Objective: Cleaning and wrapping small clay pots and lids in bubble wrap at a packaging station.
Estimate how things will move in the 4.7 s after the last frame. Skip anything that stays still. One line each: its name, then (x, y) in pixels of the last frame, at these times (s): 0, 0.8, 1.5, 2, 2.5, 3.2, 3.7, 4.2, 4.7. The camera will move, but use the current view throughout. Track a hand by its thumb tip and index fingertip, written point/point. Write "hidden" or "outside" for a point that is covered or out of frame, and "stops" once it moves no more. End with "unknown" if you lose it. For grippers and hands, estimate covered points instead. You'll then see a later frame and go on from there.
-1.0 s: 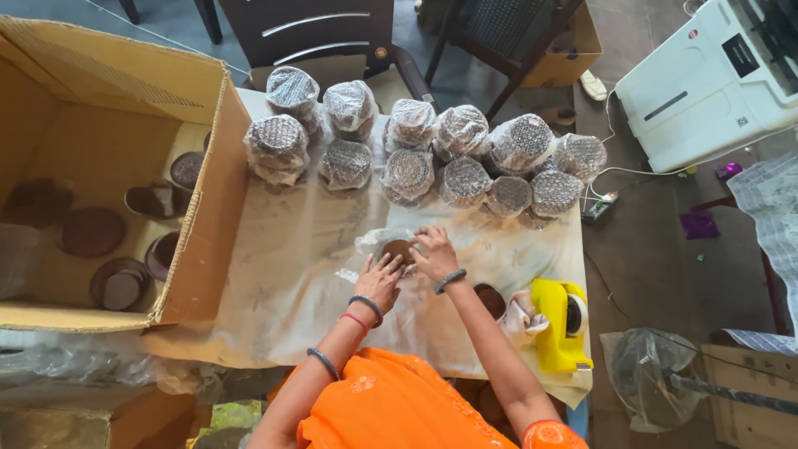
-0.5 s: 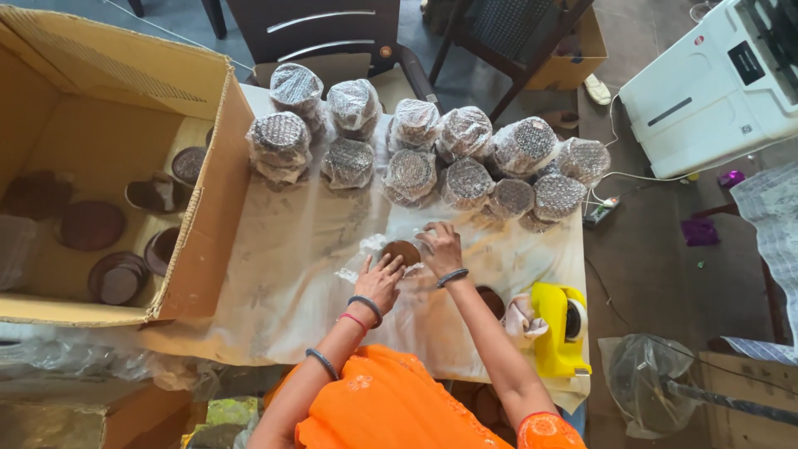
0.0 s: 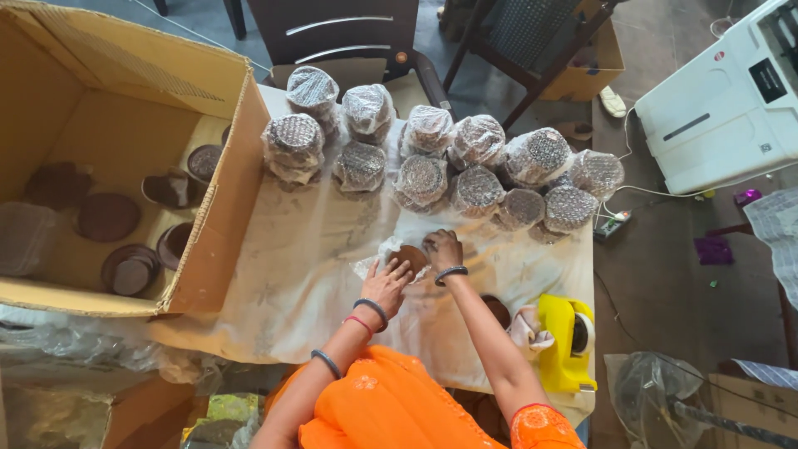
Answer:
clear bubble wrap sheet: (399, 252) (391, 255) (394, 257) (385, 261) (389, 262) (398, 262) (404, 263) (399, 266) (398, 269)
left hand: (400, 295)/(410, 272) (399, 294)/(409, 272) (396, 291)/(406, 274) (396, 289)/(407, 273) (391, 289)/(409, 277) (373, 255)/(376, 242) (402, 281)/(405, 276) (376, 280)/(377, 265) (382, 282)/(357, 270)
right hand: (425, 244)/(425, 240) (398, 244)/(402, 226) (417, 241)/(421, 231) (410, 249)/(407, 245) (410, 275)/(409, 259) (401, 292)/(406, 260) (405, 286)/(407, 264) (412, 288)/(404, 258) (414, 291)/(402, 259)

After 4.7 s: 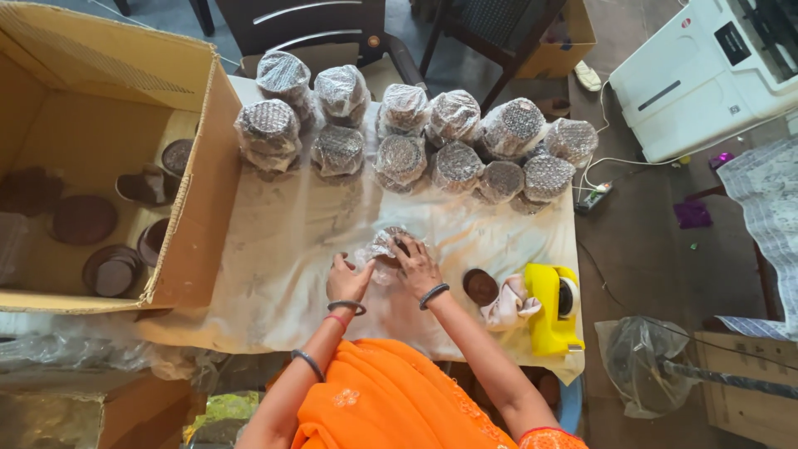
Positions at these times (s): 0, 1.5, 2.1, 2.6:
left hand: (370, 264)/(345, 255) (397, 265)/(392, 238) (392, 262)/(392, 236) (390, 261)/(392, 237)
right hand: (403, 270)/(389, 240) (405, 257)/(402, 253) (404, 247)/(409, 239) (415, 247)/(414, 233)

